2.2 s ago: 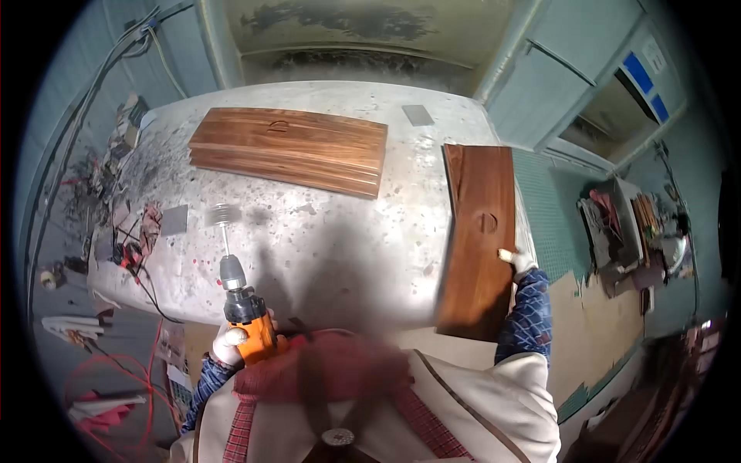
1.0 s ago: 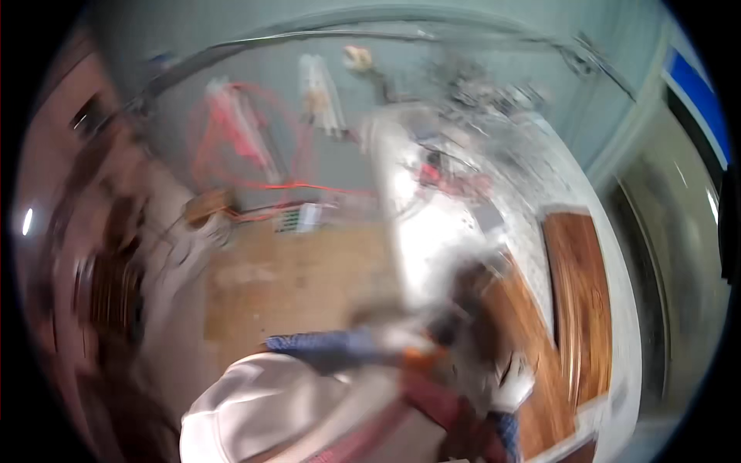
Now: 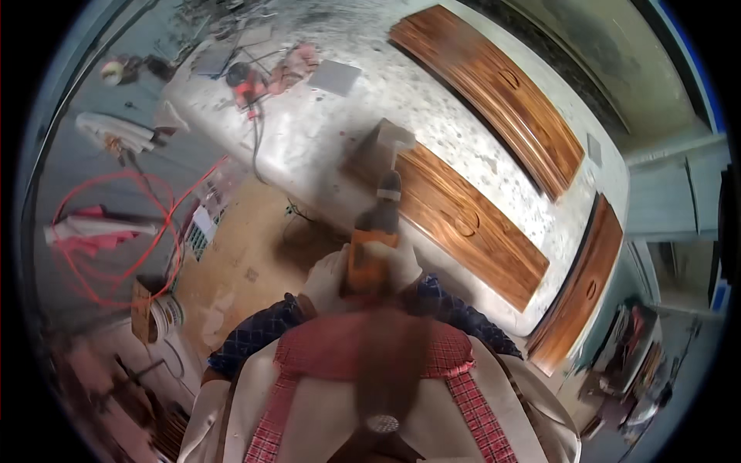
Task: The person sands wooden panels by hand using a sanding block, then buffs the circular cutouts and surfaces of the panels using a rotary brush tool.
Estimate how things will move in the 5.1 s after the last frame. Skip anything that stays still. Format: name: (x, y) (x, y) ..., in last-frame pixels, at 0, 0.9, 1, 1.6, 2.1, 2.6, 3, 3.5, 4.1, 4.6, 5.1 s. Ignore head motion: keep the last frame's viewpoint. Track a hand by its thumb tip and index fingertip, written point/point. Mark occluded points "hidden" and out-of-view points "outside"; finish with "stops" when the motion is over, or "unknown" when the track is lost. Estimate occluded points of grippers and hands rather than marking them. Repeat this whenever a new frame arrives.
orange drill with rotary brush: (377, 231) (431, 257) (434, 262) (434, 272) (429, 283) (437, 270) (411, 255) (403, 264) (420, 252) (416, 254) (431, 274)
left hand: (364, 293)/(351, 242) (372, 278)/(401, 249) (372, 277)/(404, 251) (376, 290)/(402, 267) (378, 315)/(395, 282) (382, 300)/(404, 266) (350, 270)/(379, 241) (346, 287)/(373, 257) (366, 281)/(388, 246) (364, 287)/(385, 252) (378, 310)/(398, 273)
right hand: (371, 248)/(376, 218) (430, 260)/(427, 248) (432, 265)/(429, 251) (425, 280)/(426, 266) (420, 290)/(423, 279) (433, 279)/(431, 265) (402, 255)/(400, 245) (394, 272)/(392, 262) (414, 255)/(414, 249) (412, 261)/(411, 252) (420, 283)/(427, 271)

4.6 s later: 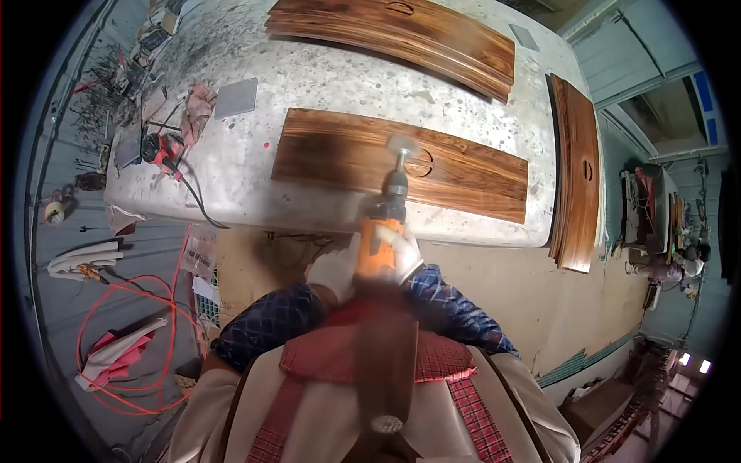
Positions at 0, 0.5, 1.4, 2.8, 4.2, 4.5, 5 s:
orange drill with rotary brush: (384, 221) (412, 231) (406, 225) (391, 234) (248, 260) (237, 243) (304, 227)
wooden panel with circular cutout: (403, 161) (403, 161) (403, 161) (403, 161) (392, 181) (388, 194) (483, 180)
left hand: (354, 279)/(355, 234) (381, 293)/(380, 247) (373, 282)/(376, 239) (363, 305)/(361, 256) (239, 275)/(273, 258) (225, 258)/(262, 235) (268, 208)/(309, 191)
right hand: (382, 230)/(378, 221) (404, 246)/(406, 230) (401, 239)/(399, 230) (377, 261)/(372, 244) (413, 202)/(433, 160) (414, 220)/(436, 184) (515, 207)/(526, 200)

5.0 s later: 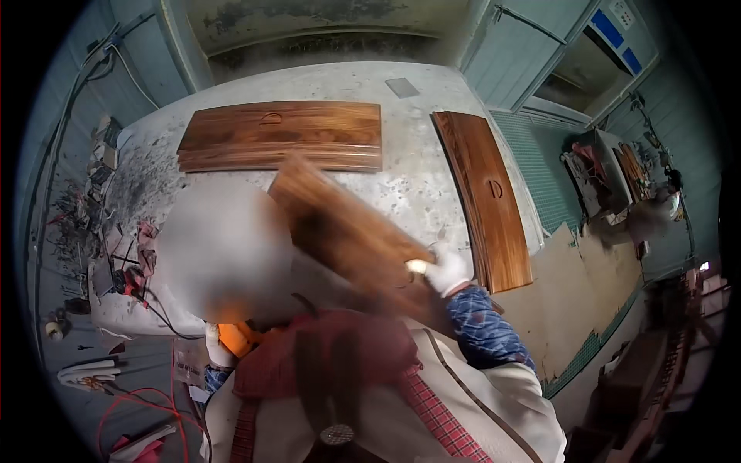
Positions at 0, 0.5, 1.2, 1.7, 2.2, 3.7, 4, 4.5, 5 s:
orange drill with rotary brush: (235, 332) (272, 278) (257, 335) (224, 330) (317, 304) (329, 321) (324, 305) (299, 320) (321, 297)
wooden panel with circular cutout: (373, 252) (493, 197) (479, 199) stops
wooden panel with circular cutout: (278, 126) (278, 126) (273, 137) (309, 251) (313, 256) stops
left hand: (204, 324)/(234, 304) (268, 296)/(282, 276) (262, 348)/(264, 325) (223, 340)/(230, 318) (314, 359)/(295, 323) (305, 372)/(303, 335) (305, 344)/(300, 312) (278, 370)/(272, 330) (301, 343)/(297, 307)
right hand: (412, 264)/(428, 251) (515, 192)/(523, 194) (276, 164)/(267, 134) (326, 283)/(322, 254) (305, 314)/(309, 299) (321, 329)/(322, 324) (316, 305)/(317, 298) (289, 324)/(297, 317) (311, 295)/(313, 290)

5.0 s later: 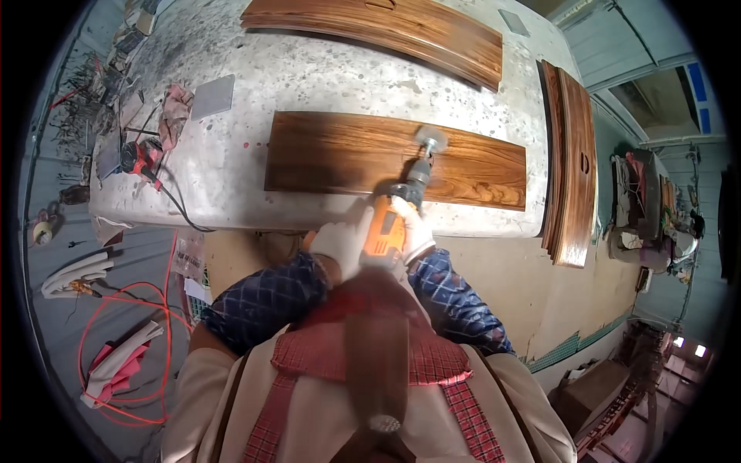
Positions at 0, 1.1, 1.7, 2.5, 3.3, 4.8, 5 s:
orange drill with rotary brush: (398, 206) (361, 220) (371, 232) (409, 217) (409, 215) (362, 233) (372, 205)
left hand: (356, 256)/(361, 212) (315, 275)/(323, 224) (318, 281)/(329, 238) (376, 273)/(373, 229) (393, 284)/(378, 238) (334, 290)/(330, 248) (339, 261)/(336, 221)
right hand: (393, 201)/(392, 196) (352, 224)/(353, 219) (359, 238)/(360, 231) (400, 219)/(400, 211) (407, 218)/(401, 211) (355, 243)/(360, 235) (362, 211)/(365, 204)

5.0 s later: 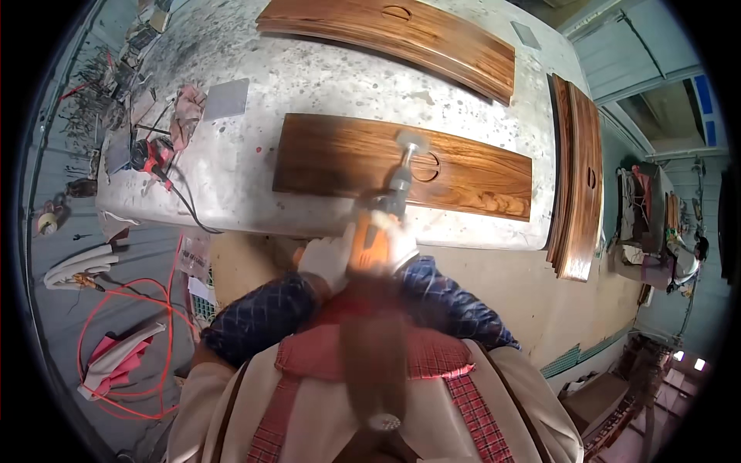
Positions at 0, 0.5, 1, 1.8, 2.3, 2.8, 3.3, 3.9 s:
orange drill with rotary brush: (383, 214) (379, 231) (390, 226) (351, 245) (271, 280) (253, 254) (342, 195) (377, 199)
wooden panel with circular cutout: (406, 163) (406, 163) (406, 163) (406, 163) (400, 160) (395, 191) (551, 144) (601, 107)
left hand: (348, 267)/(347, 228) (335, 284)/(343, 242) (358, 284)/(359, 241) (345, 293)/(340, 248) (259, 300)/(295, 279) (243, 275)/(278, 254) (327, 221)/(357, 194) (381, 221)/(389, 198)
right hand: (373, 220)/(376, 212) (373, 241)/(372, 238) (384, 232)/(386, 224) (341, 262)/(352, 230) (426, 169)/(441, 130) (419, 208)/(434, 176) (572, 177)/(585, 161) (546, 87)/(560, 63)

